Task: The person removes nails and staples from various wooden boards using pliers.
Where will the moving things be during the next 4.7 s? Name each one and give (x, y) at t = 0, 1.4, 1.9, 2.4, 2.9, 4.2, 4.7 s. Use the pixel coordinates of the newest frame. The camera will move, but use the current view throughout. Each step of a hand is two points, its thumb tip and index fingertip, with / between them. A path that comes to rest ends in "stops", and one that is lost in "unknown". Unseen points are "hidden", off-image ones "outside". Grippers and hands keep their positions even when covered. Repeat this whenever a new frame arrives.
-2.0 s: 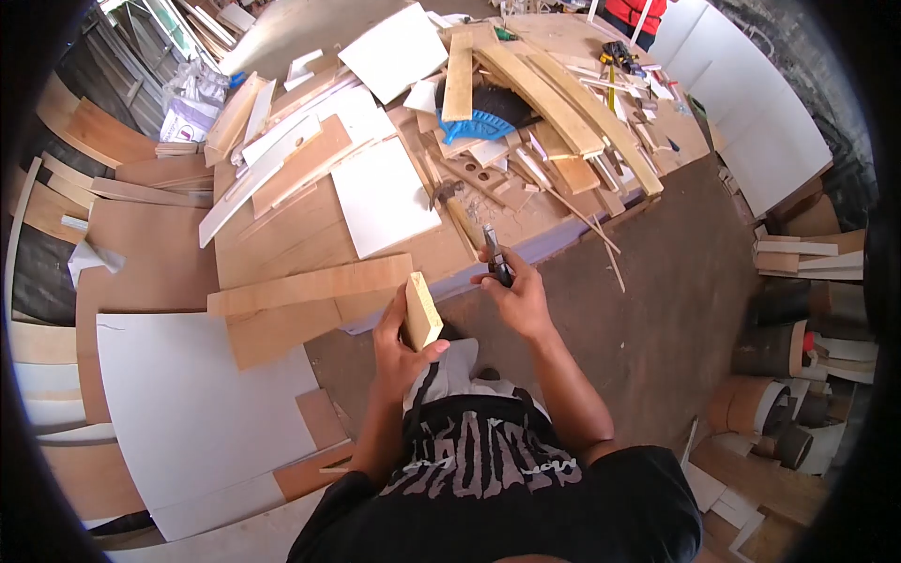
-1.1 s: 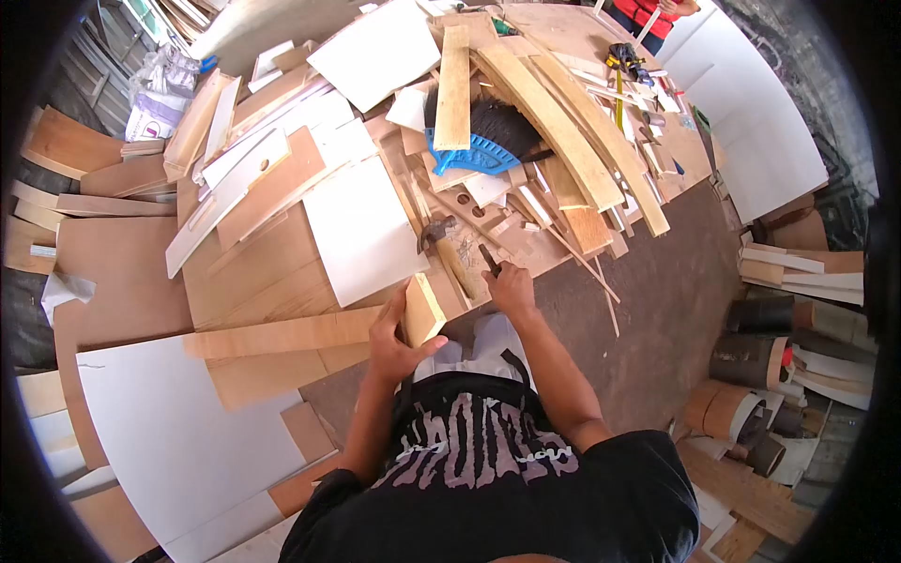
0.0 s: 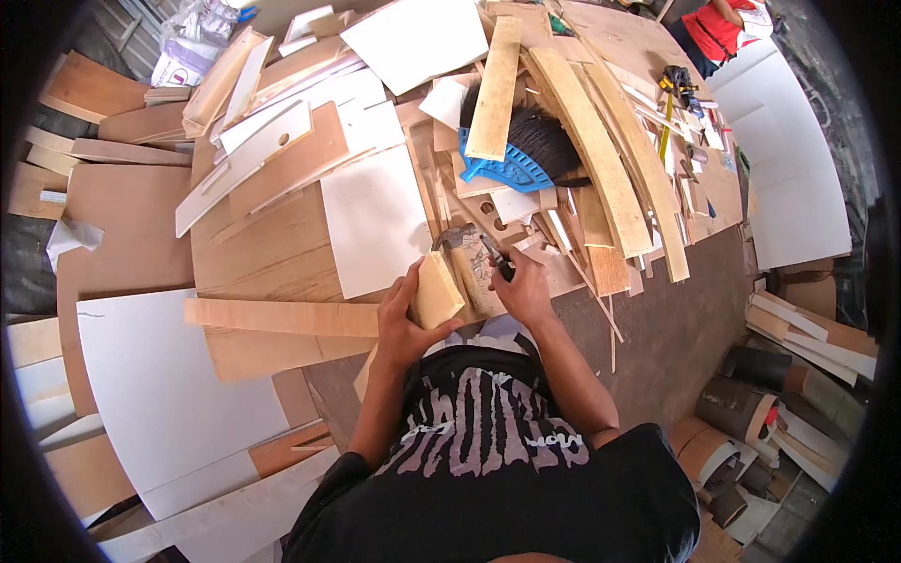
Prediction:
long pale wooden board: (431, 303) (400, 357) (407, 363) (406, 366) (401, 338) (459, 312) (399, 345)
black-handled pliers: (500, 260) (446, 318) (453, 340) (449, 363) (494, 300) (503, 272) (497, 282)
left hand: (461, 321)/(418, 256) (431, 374)/(395, 310) (429, 384)/(402, 319) (426, 391)/(404, 321) (424, 366)/(395, 300) (492, 332)/(442, 287) (432, 376)/(380, 311)
right hand: (497, 271)/(498, 257) (448, 327)/(463, 315) (446, 365)/(461, 358) (442, 407)/(460, 384) (475, 318)/(480, 312) (501, 284)/(514, 287) (487, 286)/(494, 294)

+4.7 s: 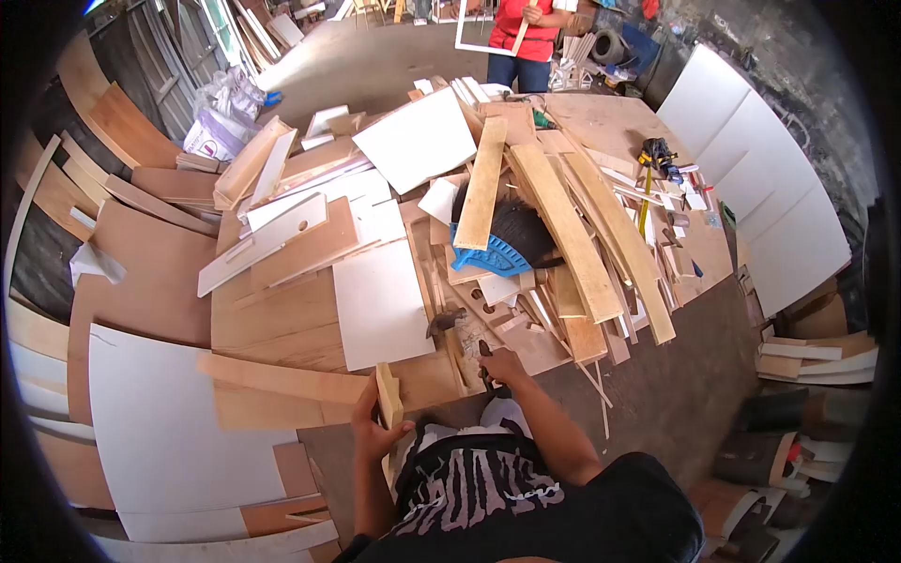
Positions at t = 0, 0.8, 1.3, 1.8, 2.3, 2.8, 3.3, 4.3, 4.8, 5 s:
long pale wooden board: (389, 398) (305, 437) (263, 453) (305, 409) (319, 374) (281, 372) (274, 371) (363, 388) (398, 383) (403, 372)
black-handled pliers: (486, 359) (418, 381) (385, 409) (416, 423) (417, 425) (450, 418) (444, 417) (430, 367) (482, 360) (489, 349)
left hand: (415, 425)/(375, 372) (315, 489)/(317, 386) (226, 475)/(277, 377) (202, 432)/(253, 342) (374, 423)/(382, 405) (288, 400)/(296, 375) (255, 388)/(267, 361) (380, 407)/(368, 371) (423, 401)/(389, 370) (423, 385)/(387, 361)
right hand: (476, 363)/(483, 370) (399, 409)/(404, 391) (368, 434)/(372, 412) (381, 436)/(400, 429) (381, 430)/(402, 425) (424, 421)/(438, 418) (419, 425)/(434, 416) (427, 368)/(422, 357) (473, 381)/(468, 359) (500, 359)/(481, 335)

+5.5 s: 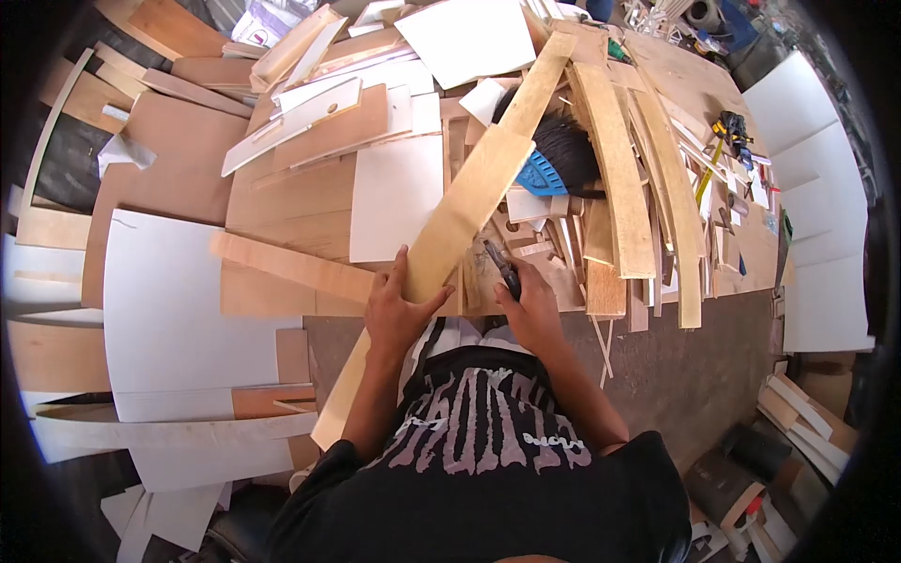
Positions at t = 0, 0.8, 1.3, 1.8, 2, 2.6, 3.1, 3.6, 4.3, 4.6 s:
long pale wooden board: (422, 270) (373, 265) (337, 268) (323, 265) (321, 264) (332, 259) (362, 236) (426, 222) (441, 225) (438, 231)
black-handled pliers: (505, 270) (440, 266) (402, 268) (381, 277) (381, 276) (394, 281) (405, 272) (457, 264) (476, 267) (474, 264)
left hand: (448, 293)/(403, 252) (399, 288)/(342, 246) (352, 296)/(311, 248) (332, 296)/(299, 248) (331, 295)/(299, 246) (342, 290)/(308, 237) (375, 276)/(335, 219) (431, 263)/(404, 206) (450, 269)/(426, 228) (450, 267)/(422, 226)
right hand: (500, 289)/(511, 260) (437, 283)/(454, 260) (407, 283)/(427, 277) (394, 293)/(404, 291) (391, 287)/(404, 284) (379, 293)/(400, 307) (398, 278)/(399, 305) (476, 264)/(461, 304) (492, 261)/(499, 300) (481, 266)/(476, 304)

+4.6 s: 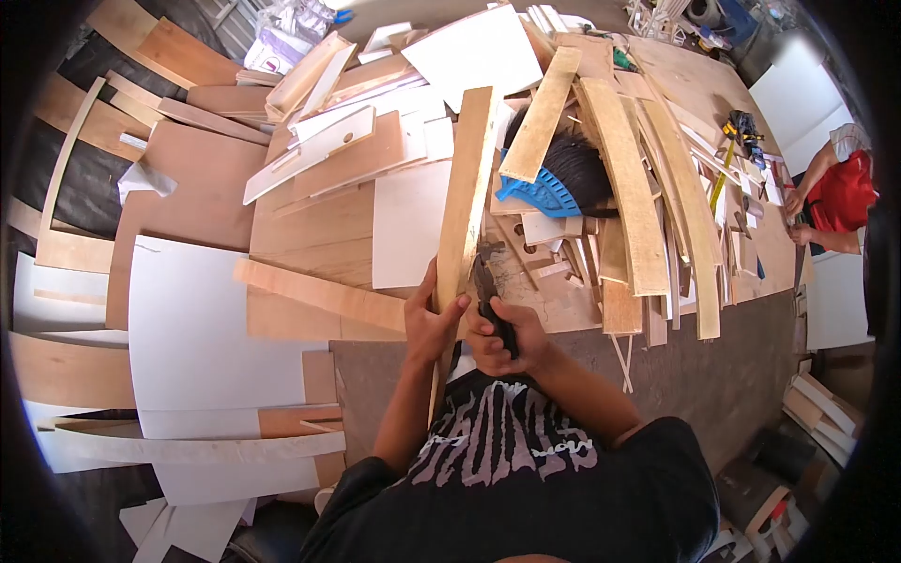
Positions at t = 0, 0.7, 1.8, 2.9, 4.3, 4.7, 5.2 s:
long pale wooden board: (455, 260) (463, 260) (452, 266) (409, 280) (422, 228) (408, 241) (397, 257)
black-handled pliers: (489, 293) (505, 279) (504, 256) (443, 289) (467, 219) (434, 229) (419, 245)
left hand: (467, 295)/(439, 256) (473, 290)/(447, 255) (458, 290)/(448, 261) (406, 309)/(414, 284) (413, 260)/(418, 239) (395, 270)/(409, 257) (386, 283)/(401, 270)
right hand: (496, 294)/(492, 330) (493, 290)/(507, 278) (519, 260)/(515, 230) (431, 297)/(457, 286) (495, 230)/(474, 196) (455, 228)/(445, 210) (437, 232)/(431, 222)

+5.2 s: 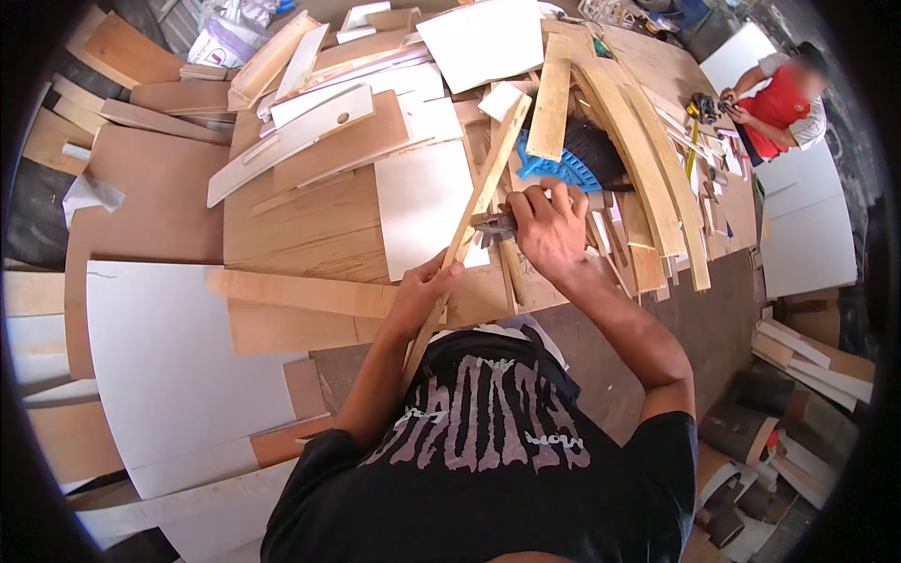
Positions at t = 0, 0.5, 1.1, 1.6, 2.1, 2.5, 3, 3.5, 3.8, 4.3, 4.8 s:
long pale wooden board: (460, 239) (457, 246) (449, 254) (480, 241) (493, 248) (494, 250) (477, 259) (459, 277) (465, 275) (490, 264) (534, 262)
black-handled pliers: (503, 224) (495, 245) (502, 261) (544, 269) (538, 271) (547, 267) (541, 280) (520, 327) (527, 322) (556, 288) (584, 256)
left hand: (461, 268)/(456, 254) (455, 276)/(451, 259) (443, 287)/(441, 275) (473, 274)/(469, 268) (488, 278)/(484, 292) (493, 280)/(489, 296) (475, 293)/(473, 284) (451, 309)/(452, 300) (449, 309)/(447, 323) (482, 309)/(476, 290) (540, 313)/(516, 290)
right hand: (521, 209)/(517, 198) (486, 261)/(506, 259) (472, 284)/(496, 289) (537, 282)/(536, 280) (543, 283)/(539, 276) (552, 278)/(542, 274) (540, 288)/(545, 290) (520, 334)/(521, 332) (522, 338)/(510, 328) (543, 306)/(536, 295) (587, 272)/(598, 244)

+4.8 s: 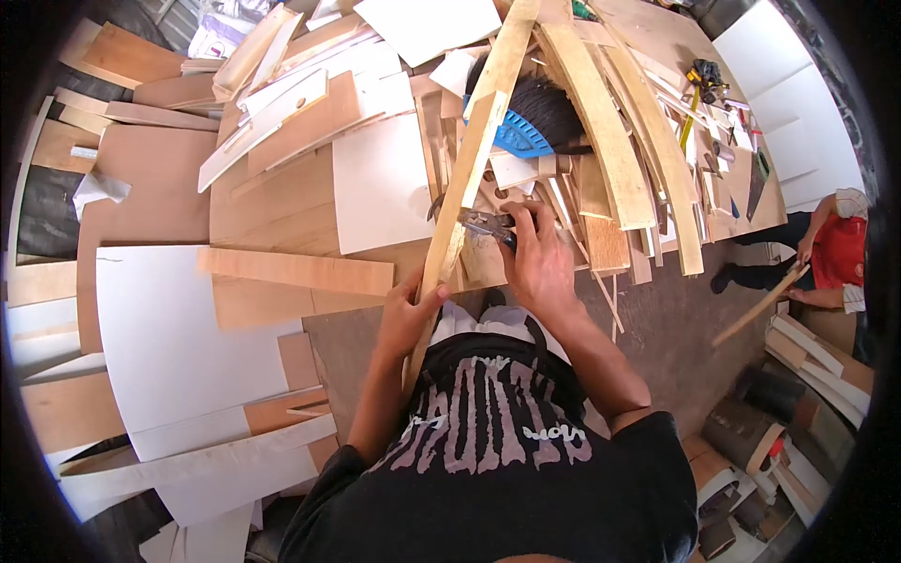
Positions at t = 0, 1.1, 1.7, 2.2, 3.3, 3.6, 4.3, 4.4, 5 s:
long pale wooden board: (448, 232) (421, 246) (380, 246) (359, 247) (348, 241) (365, 231) (394, 228) stops
black-handled pliers: (494, 225) (519, 186) (465, 206) (439, 219) (425, 217) (443, 209) (459, 208) (459, 206) (442, 225)
left hand: (446, 288)/(434, 263) (433, 308)/(386, 264) (385, 308)/(338, 260) (356, 309)/(317, 259) (341, 294)/(310, 249) (359, 289)/(323, 242) (396, 294)/(354, 245) (398, 295)/(357, 244) (396, 305)/(370, 248)
right hand: (502, 244)/(510, 211) (514, 200)/(534, 185) (458, 216)/(483, 201) (429, 231)/(460, 225) (412, 225)/(444, 214) (426, 214)/(449, 216) (454, 206)/(452, 235) (459, 206)/(453, 239) (465, 220)/(451, 263)

